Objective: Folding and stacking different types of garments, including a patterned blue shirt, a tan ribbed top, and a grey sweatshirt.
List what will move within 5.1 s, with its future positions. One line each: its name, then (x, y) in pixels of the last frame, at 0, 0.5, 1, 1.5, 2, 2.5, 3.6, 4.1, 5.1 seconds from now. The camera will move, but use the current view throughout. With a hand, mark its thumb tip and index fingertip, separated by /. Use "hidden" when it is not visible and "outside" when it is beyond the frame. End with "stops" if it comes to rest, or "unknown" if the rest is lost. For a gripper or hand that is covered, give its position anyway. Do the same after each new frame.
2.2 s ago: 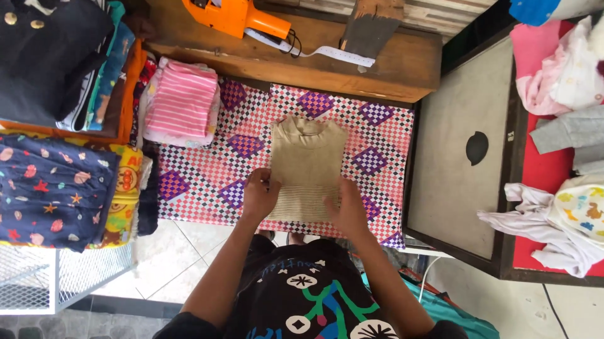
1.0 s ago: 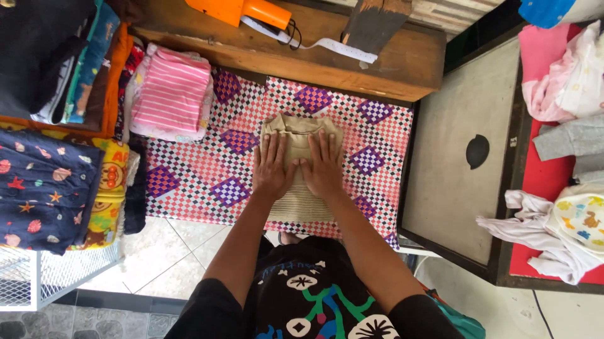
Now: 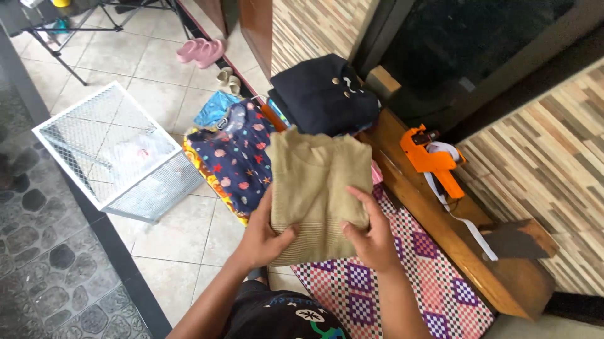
tan ribbed top: (319, 196) (241, 150) (238, 136) (241, 154) stops
left hand: (292, 227)/(277, 174) (237, 170)/(210, 145) (248, 143)/(257, 130) (261, 156)/(267, 135) (386, 275)/(400, 268) outside outside outside outside
right hand: (341, 227)/(348, 188) (281, 162)/(268, 142) (257, 161)/(268, 135) (256, 180)/(274, 147) (411, 265)/(408, 261) outside outside outside outside

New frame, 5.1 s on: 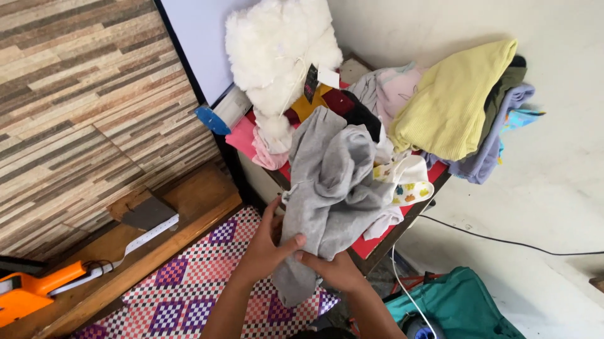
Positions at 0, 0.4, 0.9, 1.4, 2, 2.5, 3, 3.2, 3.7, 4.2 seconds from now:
grey sweatshirt: (328, 193) (306, 230) (243, 305) (240, 315) (244, 316) (251, 316) (249, 316) (231, 322) (239, 315) (210, 308)
left hand: (302, 237)/(281, 195) (255, 296)/(263, 275) (202, 335)/(190, 316) outside outside outside outside outside outside outside/(102, 332)
right hand: (299, 252)/(303, 222) (305, 256)/(310, 242) (216, 299)/(254, 287) (256, 333)/(287, 316) (217, 319)/(217, 313) (251, 307)/(252, 301) (257, 313)/(262, 301) (239, 317)/(238, 311) (236, 305)/(237, 292) (230, 314)/(231, 293)

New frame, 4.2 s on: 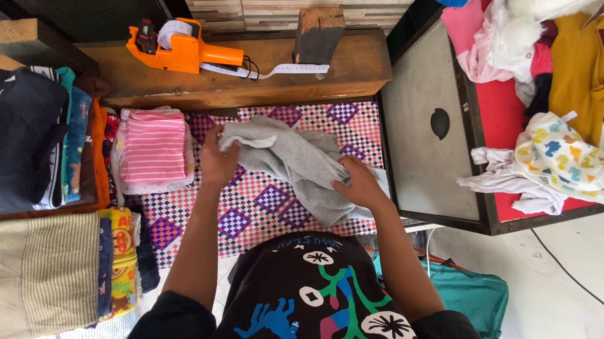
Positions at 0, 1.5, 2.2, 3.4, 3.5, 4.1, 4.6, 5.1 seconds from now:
grey sweatshirt: (297, 168) (289, 210) (297, 176) (338, 185) (336, 182) (335, 180) (327, 179) (333, 177)
left hand: (238, 145)/(224, 127) (242, 234)/(222, 234) (271, 200)/(271, 185) (321, 177)/(328, 168) (314, 176)/(322, 167) (298, 156)/(301, 154) (271, 153)/(282, 150) (298, 170)/(295, 140)
right hand: (332, 183)/(337, 167) (331, 217)/(347, 198) (305, 177)/(307, 162) (325, 199)/(337, 173) (338, 192)/(343, 174) (360, 169)/(359, 157) (354, 168)/(352, 157) (353, 166)/(344, 169)

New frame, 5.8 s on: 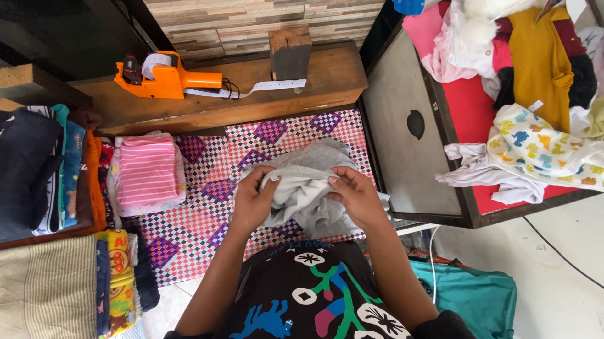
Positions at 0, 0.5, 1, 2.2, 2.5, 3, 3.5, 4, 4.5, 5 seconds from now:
left hand: (273, 178)/(281, 173) (273, 174)/(275, 172) (292, 197)/(290, 184) (284, 175)/(297, 182) (295, 186)/(282, 161) (276, 168)/(276, 170) (278, 158)/(286, 159) (281, 164)/(272, 142) (301, 182)/(303, 181) (298, 182)/(292, 160)
right hand: (329, 178)/(326, 173) (339, 177)/(332, 176) (333, 191)/(337, 186) (311, 208)/(318, 182) (322, 182)/(322, 188) (316, 187)/(324, 178) (313, 184)/(329, 177) (335, 171)/(326, 180) (324, 175)/(326, 182) (316, 176)/(318, 175)

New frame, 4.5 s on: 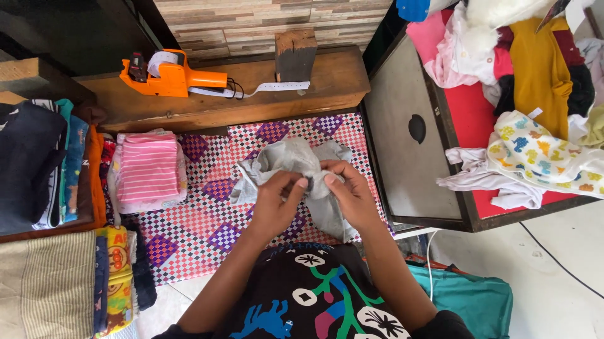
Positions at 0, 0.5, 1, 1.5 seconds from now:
left hand: (304, 181)/(306, 181) (301, 182)/(295, 160) (297, 187)/(299, 173) (297, 179)/(301, 179)
right hand: (327, 175)/(329, 182) (319, 177)/(321, 176) (325, 174)/(330, 166) (310, 195)/(314, 172)

